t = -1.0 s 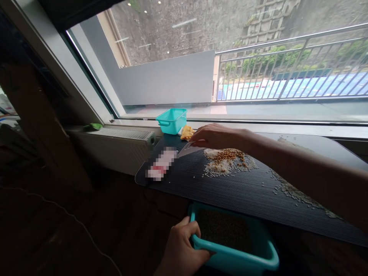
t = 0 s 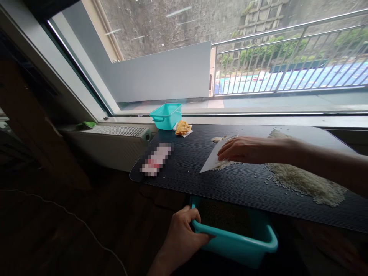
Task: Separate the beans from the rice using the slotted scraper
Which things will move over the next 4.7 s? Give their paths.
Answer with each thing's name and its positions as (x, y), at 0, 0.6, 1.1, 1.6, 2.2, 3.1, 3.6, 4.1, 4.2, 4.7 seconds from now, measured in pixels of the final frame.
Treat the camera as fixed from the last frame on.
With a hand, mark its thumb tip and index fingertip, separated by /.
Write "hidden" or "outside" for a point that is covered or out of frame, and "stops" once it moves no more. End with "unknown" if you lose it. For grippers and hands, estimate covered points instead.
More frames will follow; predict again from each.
white slotted scraper: (216, 156) (188, 161) (258, 141) (254, 147) (251, 151) (245, 149) (245, 153) (246, 154) (243, 155) (241, 158)
teal tub with green beans: (231, 228) (227, 229) (236, 230) (232, 229) (221, 225) stops
left hand: (206, 236)/(195, 231) (201, 236)/(190, 232) (213, 235)/(201, 231) (208, 236)/(198, 235) (200, 237)/(193, 239) (198, 235)/(189, 237) stops
right hand: (222, 156)/(216, 164) (193, 163)/(188, 170) (273, 143)/(264, 137) unknown

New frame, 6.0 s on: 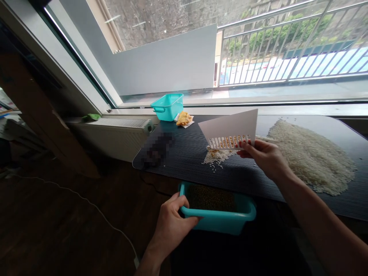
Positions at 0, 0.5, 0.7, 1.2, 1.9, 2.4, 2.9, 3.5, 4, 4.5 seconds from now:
white slotted scraper: (230, 130) (247, 137) (252, 140) (254, 140) (250, 137) (271, 137) (271, 136) (250, 132) (229, 133) (239, 140)
teal tub with green beans: (216, 207) (233, 217) (238, 219) (237, 220) (237, 220) (237, 220) (237, 220) (236, 216) (215, 209) (216, 212)
left hand: (193, 216)/(184, 217) (206, 225)/(198, 223) (213, 231)/(211, 213) (164, 152)/(163, 147) (174, 162)/(177, 166) (169, 165)/(171, 167) unknown
right hand: (236, 141)/(239, 145) (255, 151)/(252, 153) (257, 155)/(253, 157) (259, 154)/(256, 157) (254, 151)/(251, 155) (270, 151)/(268, 154) (270, 153)/(268, 154) (258, 147)/(253, 152) (237, 145)/(236, 147) (253, 155)/(249, 156)

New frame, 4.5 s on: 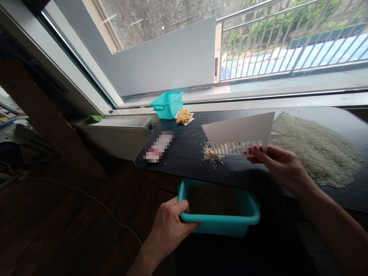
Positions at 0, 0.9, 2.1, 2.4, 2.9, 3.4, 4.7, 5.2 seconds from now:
white slotted scraper: (239, 135) (207, 139) (248, 147) (247, 147) (239, 150) (237, 133) (211, 135) (217, 145)
teal tub with green beans: (218, 207) (204, 201) (219, 208) (217, 207) (217, 207) (216, 206) (201, 200) (199, 198)
mixed pile of rice and beans: (221, 147) (222, 142) (223, 140) (222, 141) (230, 132) (222, 146) (224, 142) (224, 138)
left hand: (196, 219)/(181, 222) (183, 215)/(171, 219) (194, 219)/(181, 223) (193, 219)/(181, 223) (194, 218)/(181, 222) (193, 218)/(180, 221) (181, 212)/(169, 215) (181, 211)/(168, 214)
right hand: (253, 150)/(250, 150) (219, 151)/(216, 153) (260, 163)/(256, 163) (259, 162)/(254, 164) (252, 167)/(246, 167) (248, 147)/(243, 149) (222, 148)/(220, 150) (230, 159)/(228, 160)

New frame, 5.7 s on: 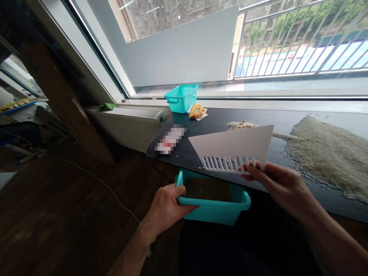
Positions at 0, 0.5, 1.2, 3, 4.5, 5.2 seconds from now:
white slotted scraper: (233, 150) (241, 150) (280, 143) (273, 141) (270, 141) (256, 135)
teal tub with green beans: (212, 196) (228, 205) (249, 203) (252, 207) (235, 206) (222, 199)
mixed pile of rice and beans: (242, 129) (239, 129) (231, 149) stops
left hand: (193, 203)/(177, 205) (208, 212)/(189, 207) (246, 206)/(229, 204) (238, 212)/(225, 210) (204, 211)/(203, 213) (197, 204)/(191, 207)
right hand: (247, 166)/(240, 167) (257, 169)/(251, 170) (278, 162)/(281, 165) (269, 158)/(271, 161) (269, 158)/(273, 162) (262, 148)/(258, 152)

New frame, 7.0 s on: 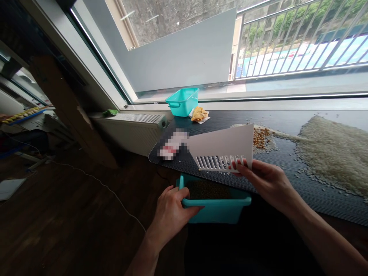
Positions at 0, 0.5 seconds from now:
right hand: (234, 165)/(227, 166) (234, 172)/(228, 177)

